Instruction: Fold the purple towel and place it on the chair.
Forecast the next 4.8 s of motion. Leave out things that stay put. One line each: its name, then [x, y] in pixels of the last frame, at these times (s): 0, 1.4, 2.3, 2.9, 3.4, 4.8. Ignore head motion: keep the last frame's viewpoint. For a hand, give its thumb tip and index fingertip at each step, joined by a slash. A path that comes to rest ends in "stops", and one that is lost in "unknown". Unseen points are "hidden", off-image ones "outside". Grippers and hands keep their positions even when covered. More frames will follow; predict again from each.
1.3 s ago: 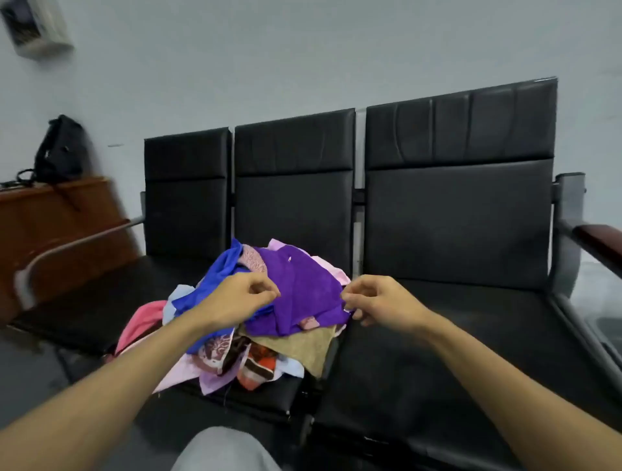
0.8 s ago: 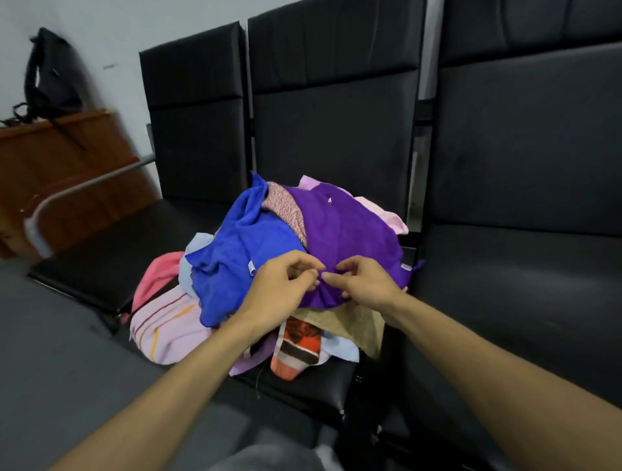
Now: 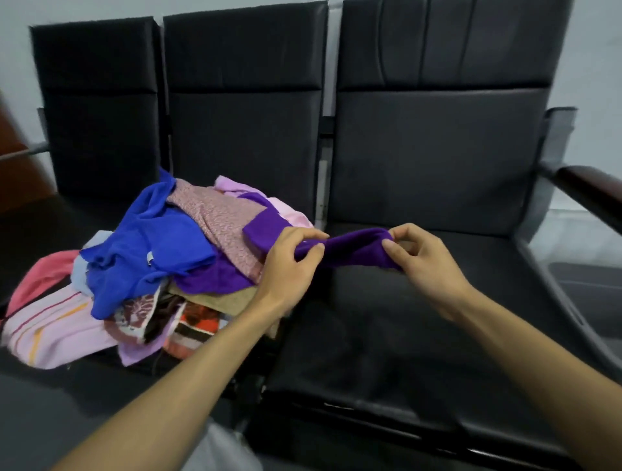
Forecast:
purple towel: [326, 247] [401, 320] [399, 308] [395, 290] [416, 198] [405, 335]
left hand: [321, 244]/[329, 238] [421, 307]/[421, 305] [360, 294]/[348, 293] [330, 248]/[330, 255] [346, 139]/[347, 138] [350, 278]/[349, 269]
right hand: [382, 242]/[379, 244] [495, 272]/[463, 253] [475, 268]/[475, 270] [488, 243]/[481, 246] [537, 152]/[524, 146] [486, 302]/[489, 305]

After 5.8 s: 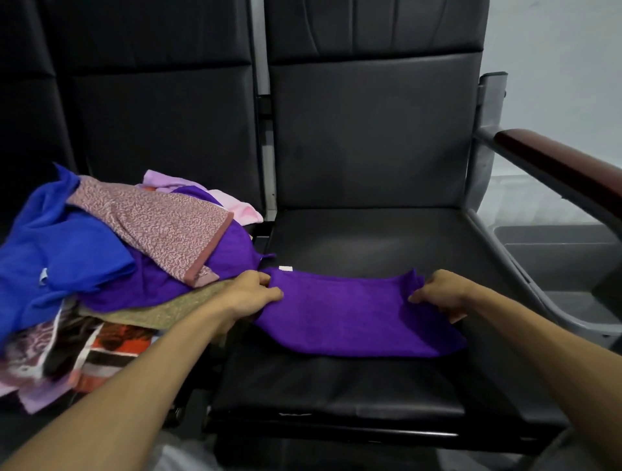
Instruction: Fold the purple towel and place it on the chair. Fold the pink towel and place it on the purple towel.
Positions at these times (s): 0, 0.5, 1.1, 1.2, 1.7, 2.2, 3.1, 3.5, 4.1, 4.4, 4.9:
purple towel: [350, 315] [405, 316] [442, 306] [448, 310] [421, 316] [340, 257] [322, 224] [311, 223] stops
pink speckled towel with leaf border: [160, 223] [160, 223] [160, 223] [160, 223] [160, 223] [160, 223] [160, 223] [160, 223] [160, 223] [169, 221] [174, 212]
left hand: [280, 295]/[283, 298] [354, 265]/[368, 259] [449, 296]/[434, 278] [440, 297]/[435, 278] [384, 299]/[400, 303] [308, 255]/[313, 258] [297, 212]/[291, 204] [278, 238]/[274, 219] [147, 263]/[156, 254] [142, 269]/[150, 261] [182, 231]/[194, 216]
right hand: [409, 300]/[417, 303] [423, 304]/[432, 304] [449, 297]/[446, 302] [449, 297]/[446, 301] [419, 282]/[439, 293] [352, 210]/[339, 222] [347, 224]/[344, 211] [345, 237]/[341, 218] [187, 253]/[192, 251] [177, 266]/[190, 265] [228, 217]/[217, 215]

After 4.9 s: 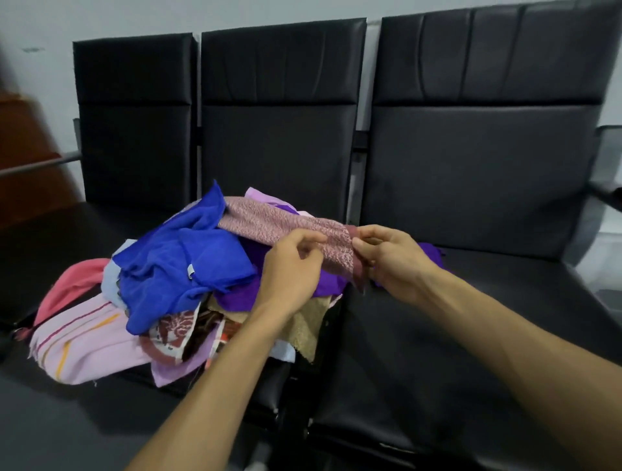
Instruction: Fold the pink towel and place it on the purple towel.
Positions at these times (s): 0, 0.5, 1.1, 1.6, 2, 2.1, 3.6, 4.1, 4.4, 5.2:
pink speckled towel with leaf border: [287, 228] [359, 261] [325, 263] [382, 270] [361, 292] [364, 297] [422, 325] [431, 326] [466, 332] [449, 378]
blue towel: [181, 262] [181, 262] [181, 262] [181, 262] [181, 262] [181, 262] [308, 317] [311, 311] stops
left hand: [315, 249]/[331, 238] [358, 273]/[369, 242] [396, 266]/[413, 256] [366, 279]/[376, 255] [352, 288]/[357, 287] [359, 307]/[364, 294] [284, 269]/[299, 248] [406, 285]/[410, 268] [450, 352]/[453, 318] [466, 340]/[465, 328]
right hand: [352, 241]/[344, 238] [480, 253]/[473, 246] [418, 311]/[416, 286] [510, 235]/[490, 241] [481, 282]/[479, 270] [437, 301]/[430, 288] [511, 262]/[490, 242] [523, 248]/[499, 254] [605, 256]/[595, 243] [547, 366]/[534, 360]

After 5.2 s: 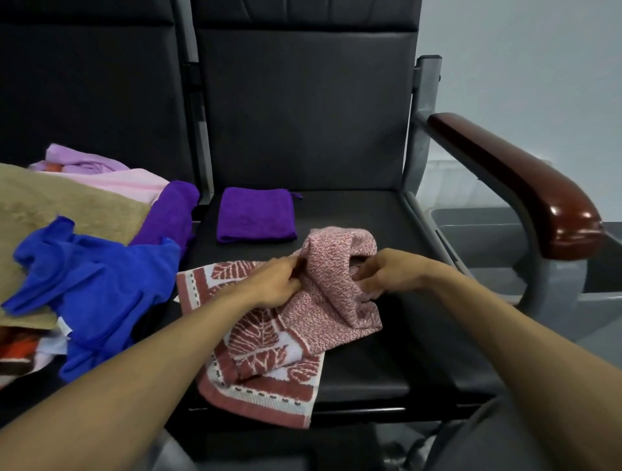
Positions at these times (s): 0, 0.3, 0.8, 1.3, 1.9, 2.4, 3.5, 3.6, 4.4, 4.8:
pink speckled towel with leaf border: [303, 316] [308, 305] [327, 278] [329, 279] [322, 265] [346, 176] [276, 172] [281, 172] [312, 255] [305, 280]
left hand: [300, 279]/[304, 268] [296, 258]/[295, 253] [305, 290]/[286, 308] [295, 279]/[290, 280] [283, 206]/[291, 206] [175, 28]/[181, 11] outside outside [115, 64]/[116, 77] [205, 213]/[206, 222]
right hand: [359, 288]/[355, 284] [377, 249]/[382, 260] [405, 219]/[404, 218] [403, 243]/[393, 243] [420, 201]/[409, 205] outside outside outside [465, 47]/[466, 58] [404, 197]/[403, 213]

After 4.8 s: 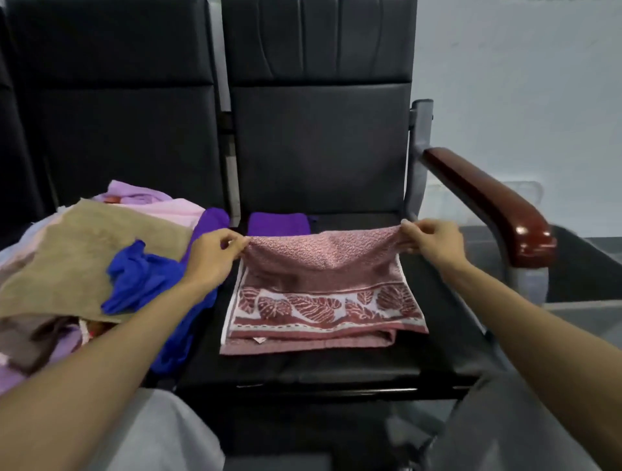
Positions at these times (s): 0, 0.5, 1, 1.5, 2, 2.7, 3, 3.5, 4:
pink speckled towel with leaf border: [324, 289] [324, 313] [320, 311] [310, 314] [307, 312] [326, 313] [328, 309] [353, 308] [375, 309]
left hand: [247, 237]/[248, 244] [238, 287]/[238, 292] [241, 321]/[232, 310] [245, 327]/[229, 304] [247, 324]/[231, 301] [253, 314]/[231, 312] [253, 310]/[242, 307] [304, 263]/[307, 266] [395, 286]/[398, 299]
right hand: [401, 222]/[401, 235] [419, 300]/[416, 294] [401, 315]/[424, 314] [374, 285]/[370, 298] [364, 289]/[373, 307] [390, 294]/[416, 309] [390, 293]/[399, 292] [395, 289]/[398, 301] [401, 261]/[394, 290]

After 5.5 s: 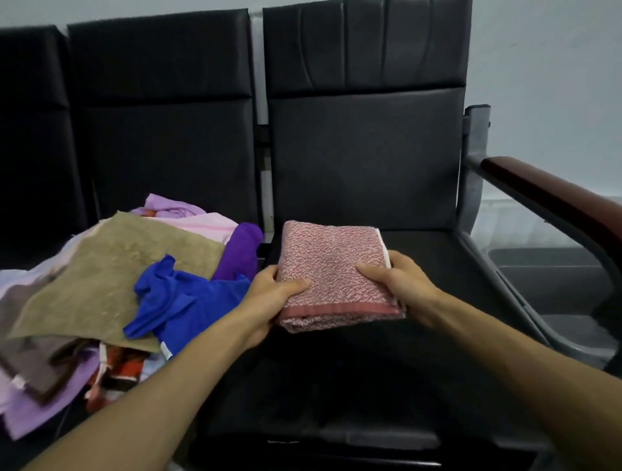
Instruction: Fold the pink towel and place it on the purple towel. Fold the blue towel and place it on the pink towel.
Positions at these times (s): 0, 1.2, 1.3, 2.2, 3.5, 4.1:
pink speckled towel with leaf border: [335, 274] [314, 240] stops
blue towel: [192, 320] [192, 320] [192, 320] [186, 327] [358, 308] [318, 317]
left hand: [310, 283]/[301, 273] [242, 270]/[248, 252] [213, 272]/[224, 253] [192, 295]/[182, 260] [281, 241]/[294, 246] [221, 256]/[230, 268]
right hand: [356, 262]/[357, 263] [296, 263]/[300, 246] [263, 273]/[265, 258] [203, 288]/[218, 284] [358, 269]/[359, 267] [384, 303]/[399, 309]

